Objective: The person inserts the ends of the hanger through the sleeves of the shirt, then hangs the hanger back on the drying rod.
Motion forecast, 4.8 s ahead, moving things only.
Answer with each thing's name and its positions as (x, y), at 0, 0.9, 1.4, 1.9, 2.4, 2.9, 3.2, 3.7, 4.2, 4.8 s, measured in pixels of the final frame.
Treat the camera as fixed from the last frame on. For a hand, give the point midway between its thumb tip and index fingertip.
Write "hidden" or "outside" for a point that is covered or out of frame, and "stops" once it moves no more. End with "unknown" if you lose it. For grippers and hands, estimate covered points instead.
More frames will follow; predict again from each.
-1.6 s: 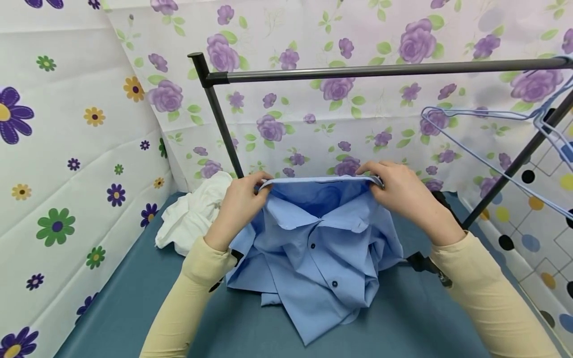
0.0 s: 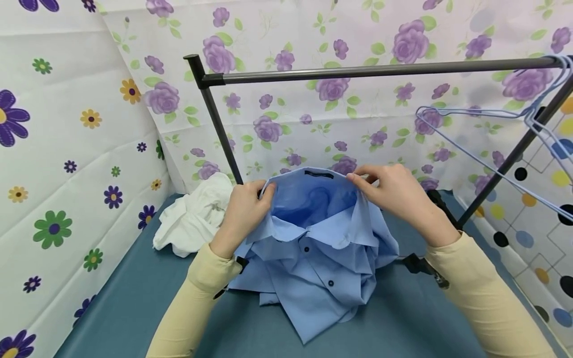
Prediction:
light blue wire hanger: (530, 127) (530, 127) (530, 127) (530, 127) (530, 127) (530, 126) (530, 126) (519, 126) stops
right hand: (345, 179) (424, 153) (474, 147) (518, 140) (543, 140) (547, 142) (541, 147) (528, 152) (527, 153) (531, 151)

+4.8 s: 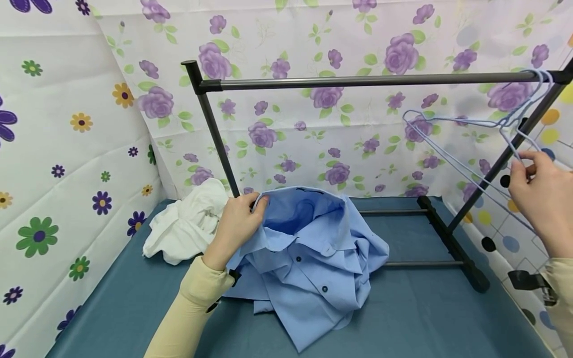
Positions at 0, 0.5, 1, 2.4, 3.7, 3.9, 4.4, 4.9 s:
light blue wire hanger: (502, 135) (504, 134) (505, 133) (496, 131) (461, 144) (457, 146) (443, 160) (428, 175)
right hand: (515, 159) (518, 158) (520, 154) (516, 153) (484, 165) (482, 167) (471, 175) (456, 186)

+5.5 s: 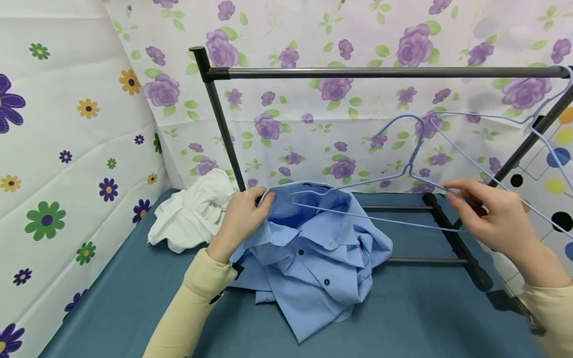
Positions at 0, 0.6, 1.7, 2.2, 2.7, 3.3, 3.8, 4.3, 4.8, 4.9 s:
light blue wire hanger: (407, 184) (386, 193) (362, 199) (353, 197) (340, 198) (320, 199) (310, 201) (303, 202) (310, 202) (312, 201)
left hand: (263, 201) (263, 202) (272, 206) (276, 205) (276, 204) (278, 202) (288, 201) (292, 201) (289, 202) (281, 199)
right hand: (439, 194) (416, 198) (391, 202) (383, 200) (369, 202) (347, 206) (336, 207) (330, 209) (334, 207) (335, 207)

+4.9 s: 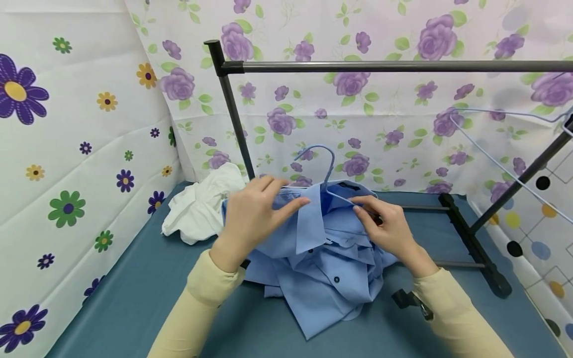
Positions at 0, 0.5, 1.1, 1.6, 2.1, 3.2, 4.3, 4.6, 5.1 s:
left hand: (293, 195) (251, 192) (252, 203) (265, 203) (273, 204) (296, 199) (256, 202) (254, 210) (268, 206)

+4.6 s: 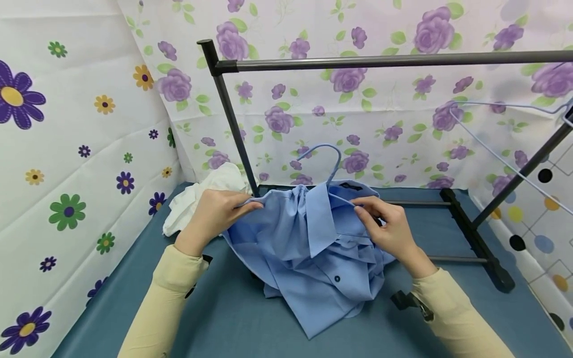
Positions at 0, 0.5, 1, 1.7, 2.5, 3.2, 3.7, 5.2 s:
light blue wire hanger: (326, 198) (325, 197) (322, 199) (314, 198) (299, 197) (290, 201) (288, 200) (285, 202)
left hand: (251, 209) (266, 205) (273, 203) (279, 194) (288, 206) (279, 209) (279, 204) (273, 207)
right hand: (350, 206) (349, 205) (347, 206) (339, 205) (326, 204) (318, 210) (322, 206) (351, 206)

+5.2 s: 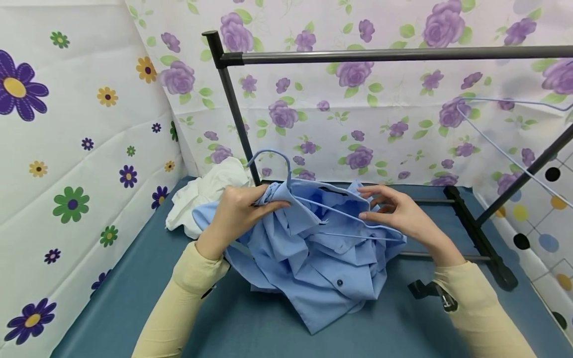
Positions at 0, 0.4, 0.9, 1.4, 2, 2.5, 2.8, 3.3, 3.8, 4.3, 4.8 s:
blue button-up shirt: (308, 252) (309, 251) (309, 249) (310, 247) (309, 248) (310, 247) (309, 246) (308, 244) (305, 240) stops
light blue wire hanger: (290, 198) (285, 195) (266, 183) (255, 180) (251, 182) (251, 184) (259, 191) (268, 190) (260, 175) (263, 176) (268, 179)
left hand: (278, 203) (277, 200) (261, 187) (253, 184) (251, 186) (250, 189) (253, 199) (259, 196) (254, 184) (260, 182) (262, 189)
right hand: (355, 202) (351, 206) (352, 210) (365, 198) (369, 203) (373, 202) (377, 199) (380, 188) (369, 202) (346, 214) (340, 216)

